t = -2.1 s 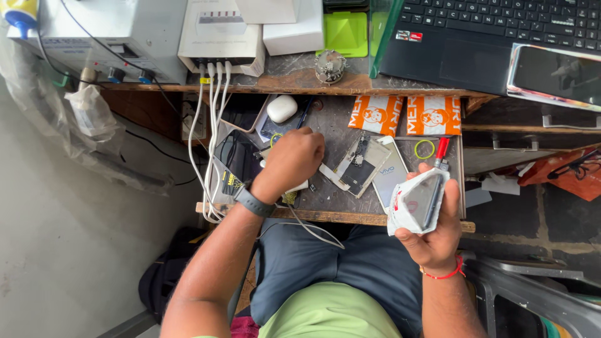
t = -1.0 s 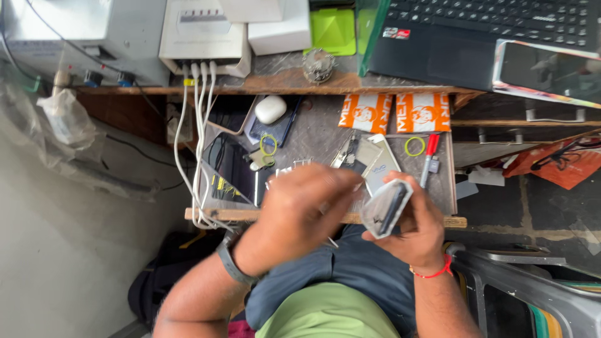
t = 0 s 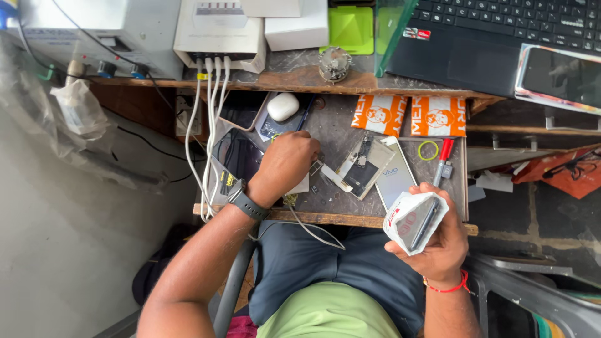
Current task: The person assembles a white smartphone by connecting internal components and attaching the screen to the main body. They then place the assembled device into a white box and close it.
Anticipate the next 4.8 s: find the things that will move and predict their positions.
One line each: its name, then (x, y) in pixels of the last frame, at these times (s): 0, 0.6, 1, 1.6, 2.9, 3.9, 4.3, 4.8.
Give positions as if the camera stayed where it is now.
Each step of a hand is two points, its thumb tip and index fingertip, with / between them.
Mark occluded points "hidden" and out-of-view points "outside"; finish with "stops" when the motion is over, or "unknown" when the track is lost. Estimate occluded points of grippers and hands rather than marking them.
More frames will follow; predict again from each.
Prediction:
white Fyndus pouch with phone inside: (415, 222) (399, 225) (407, 223) (411, 222) (406, 223) (416, 213) (404, 232) (379, 205)
left hand: (312, 154)/(312, 154) (384, 224)/(386, 214) (336, 132)/(337, 129) (331, 130)/(332, 129) (332, 134)/(329, 132) (375, 222)/(376, 196) (384, 249)/(385, 198) (368, 223)/(367, 197)
right hand: (385, 246)/(429, 189) (371, 243)/(423, 191) (378, 243)/(429, 190) (383, 245)/(429, 190) (379, 245)/(429, 193) (388, 253)/(447, 192) (418, 259)/(434, 214) (394, 208)/(418, 172)

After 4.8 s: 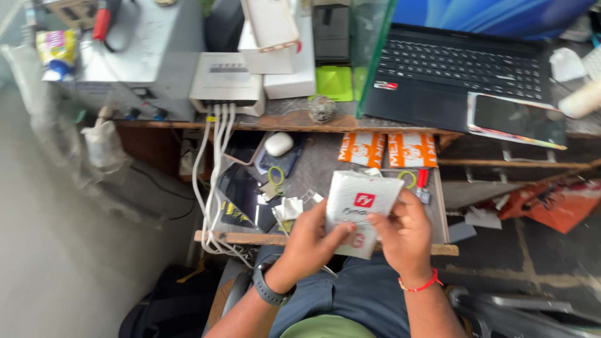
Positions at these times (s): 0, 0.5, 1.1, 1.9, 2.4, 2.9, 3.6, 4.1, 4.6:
white Fyndus pouch with phone inside: (360, 212) (327, 52) (338, 16) (339, 15) (317, 59) (270, 174) (339, 213) (334, 198) (335, 171)
left hand: (352, 228)/(349, 206) (315, 77)/(293, 24) (333, 13)/(325, 6) (342, 25)/(322, 1) (310, 87)/(273, 30) (260, 199)/(235, 147) (338, 236)/(331, 205) (357, 234)/(348, 204) (397, 241)/(388, 211)
right hand: (372, 214)/(390, 183) (380, 215)/(393, 191) (374, 214)/(385, 193) (373, 216)/(382, 197) (375, 219)/(381, 198) (368, 229)/(367, 214) (408, 255)/(399, 247) outside outside

